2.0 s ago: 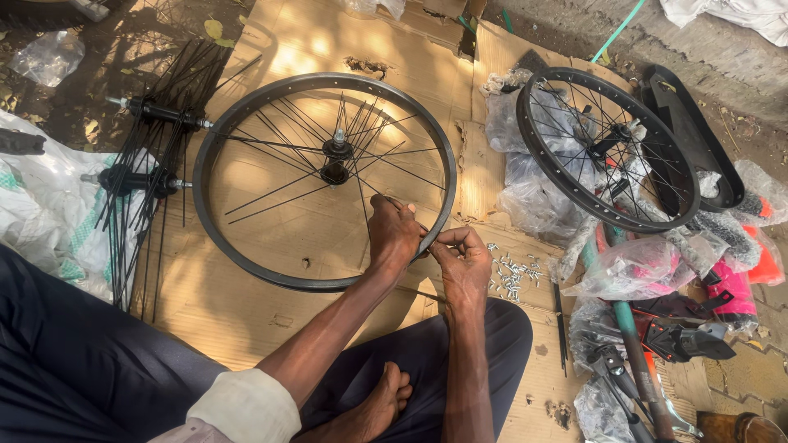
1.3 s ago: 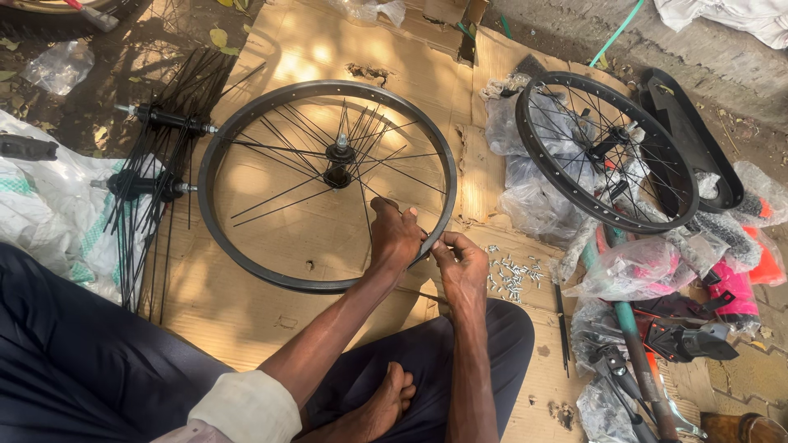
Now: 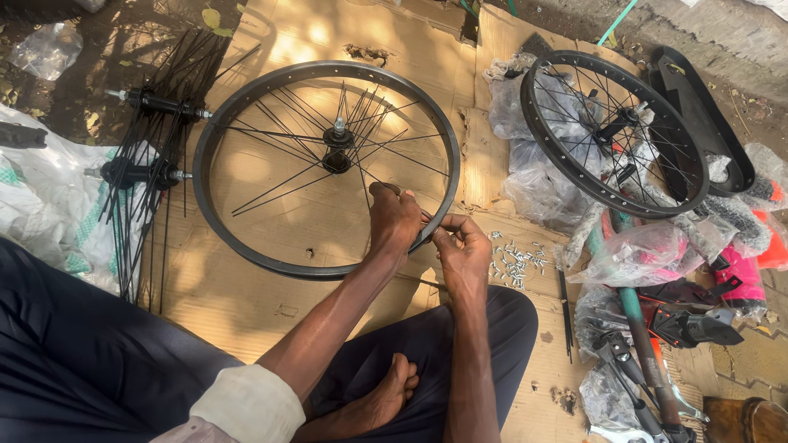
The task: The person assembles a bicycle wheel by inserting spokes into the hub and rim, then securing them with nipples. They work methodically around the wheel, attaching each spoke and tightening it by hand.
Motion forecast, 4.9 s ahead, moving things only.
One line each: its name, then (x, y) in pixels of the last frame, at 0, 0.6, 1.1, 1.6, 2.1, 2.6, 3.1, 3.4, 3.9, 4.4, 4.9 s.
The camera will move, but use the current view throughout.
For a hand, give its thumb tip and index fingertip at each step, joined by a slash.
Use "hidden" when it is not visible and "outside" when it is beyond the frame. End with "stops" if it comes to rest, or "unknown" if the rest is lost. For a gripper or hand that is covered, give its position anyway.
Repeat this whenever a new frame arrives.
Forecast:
left hand: (409, 192)/(401, 196) (425, 203)/(421, 189) (419, 196)/(413, 189) (427, 199)/(418, 192) (434, 203)/(434, 194) (390, 211)/(388, 171) (420, 193)/(410, 199) (422, 196)/(408, 200) (420, 194)/(410, 199) stops
right hand: (432, 226)/(433, 225) (433, 224)/(438, 215) (431, 216)/(433, 216) (433, 228)/(438, 220) (433, 235)/(438, 220) (443, 217)/(441, 212) (474, 233)/(468, 224) (454, 227)/(456, 225) (444, 231)/(444, 224) (426, 234)/(436, 236) (434, 230)/(442, 231)

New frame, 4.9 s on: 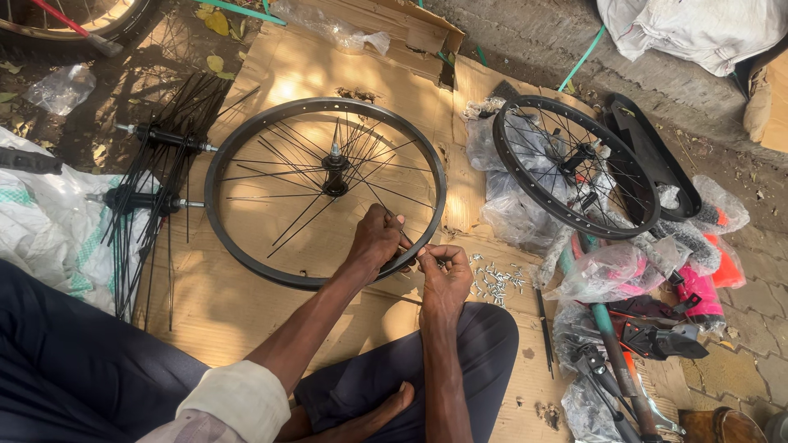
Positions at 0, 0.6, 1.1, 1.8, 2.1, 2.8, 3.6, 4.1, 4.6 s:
left hand: (403, 213)/(395, 224) (403, 214)/(393, 224) (404, 216)/(394, 223) (403, 214)/(395, 223) (402, 215)/(394, 224) (406, 219)/(395, 222) (399, 218)/(385, 209) (416, 241)/(419, 229) (419, 243)/(423, 224)

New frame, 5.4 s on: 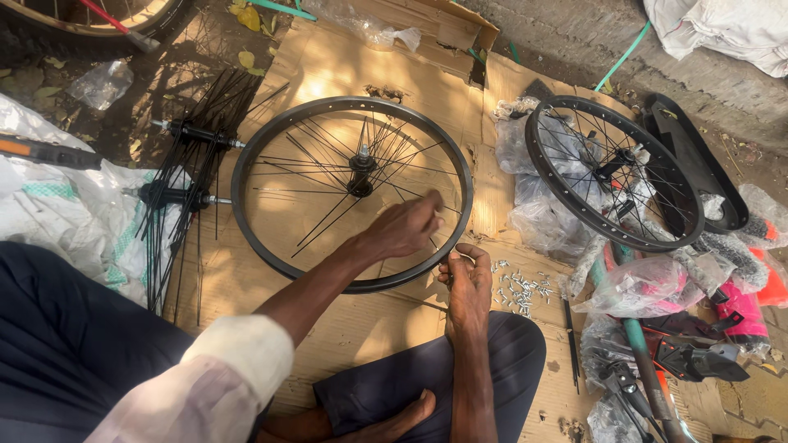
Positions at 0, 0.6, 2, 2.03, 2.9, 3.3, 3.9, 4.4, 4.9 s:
left hand: (433, 223)/(431, 211) (341, 211)/(335, 199) (346, 171)/(348, 155) (345, 171)/(348, 158) (360, 179)/(369, 190) (352, 188)/(363, 195) (408, 211)/(396, 213) (445, 236)/(446, 232) (446, 228)/(447, 232)
right hand: (453, 252)/(455, 247) (439, 245)/(449, 238) (445, 241)/(463, 232) (446, 241)/(463, 231) (459, 213)/(455, 210) (465, 196)/(460, 205) (465, 198)/(460, 204) (466, 201)/(459, 208) (481, 245)/(481, 242)

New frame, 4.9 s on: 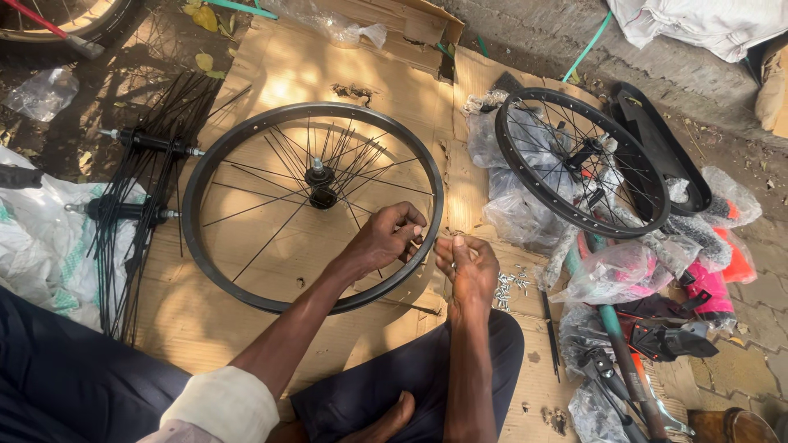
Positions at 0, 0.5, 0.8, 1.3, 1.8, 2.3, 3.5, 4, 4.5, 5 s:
left hand: (421, 227)/(422, 231) (422, 232)/(423, 225) (421, 231)/(421, 224) (421, 231)/(421, 225) (423, 234)/(420, 224) (429, 226)/(428, 212) (425, 225)/(424, 207) (427, 222)/(425, 206) (422, 273)/(409, 260) (419, 228)/(422, 221)
right hand: (458, 241)/(458, 238) (436, 242)/(440, 236) (430, 250)/(438, 245) (432, 244)/(437, 239) (427, 243)/(432, 237) (430, 241)/(430, 234) (429, 251)/(429, 235) (428, 242)/(427, 239) (451, 238)/(451, 231) (444, 240)/(445, 233)

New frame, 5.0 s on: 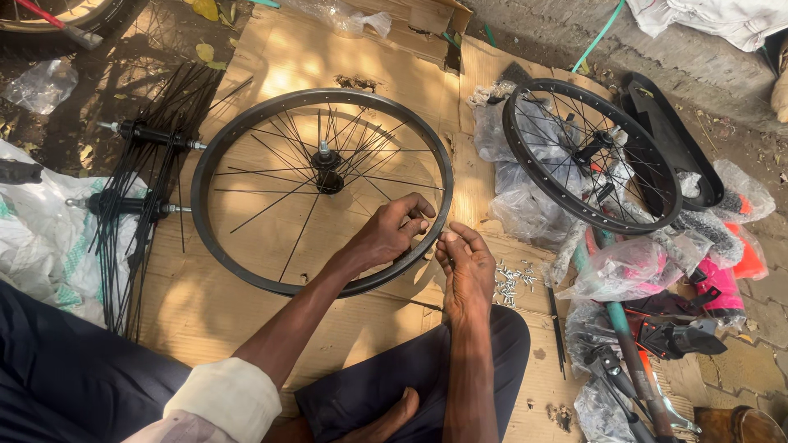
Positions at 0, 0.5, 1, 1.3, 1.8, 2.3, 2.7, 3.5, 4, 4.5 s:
left hand: (425, 223)/(428, 216) (422, 220)/(426, 212) (421, 221)/(423, 216) (423, 220)/(418, 215) (423, 214)/(408, 206) (423, 215)/(427, 203) (425, 215)/(430, 197) (423, 221)/(413, 224) (428, 225)/(432, 208) (431, 218)/(433, 200)
right hand: (449, 235)/(451, 228) (440, 237)/(443, 231) (431, 239)/(439, 239) (430, 238)/(438, 236) (424, 235)/(426, 230) (423, 237)/(428, 231) (423, 236)/(425, 232) (426, 243)/(429, 239) stops

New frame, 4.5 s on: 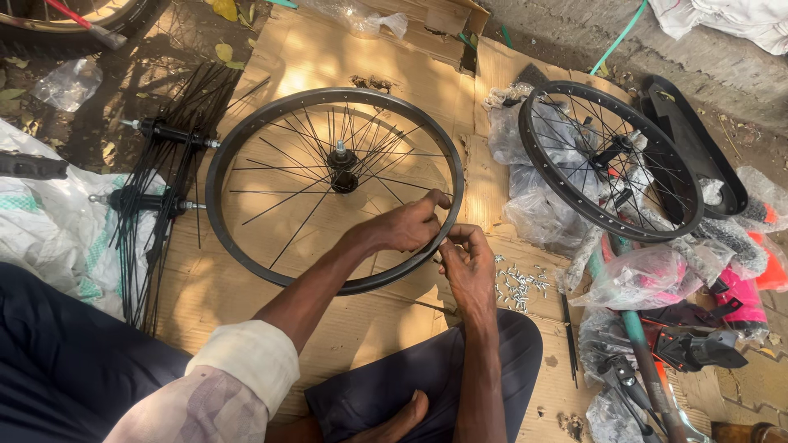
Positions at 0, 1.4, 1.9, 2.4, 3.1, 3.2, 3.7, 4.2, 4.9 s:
left hand: (443, 221)/(445, 203) (340, 179)/(333, 156) (355, 183)/(326, 154) (366, 189)/(365, 194) (350, 189)/(359, 193) (344, 189)/(364, 198) (411, 208)/(388, 203) (441, 223)/(442, 223) (438, 222)/(443, 214)
right hand: (439, 241)/(443, 237) (411, 255)/(433, 242) (435, 239)/(450, 217) (439, 213)/(445, 210) (446, 211)/(441, 211) (464, 210)/(442, 210) (472, 215)/(445, 212) (473, 234)/(472, 229) (470, 236)/(466, 226)

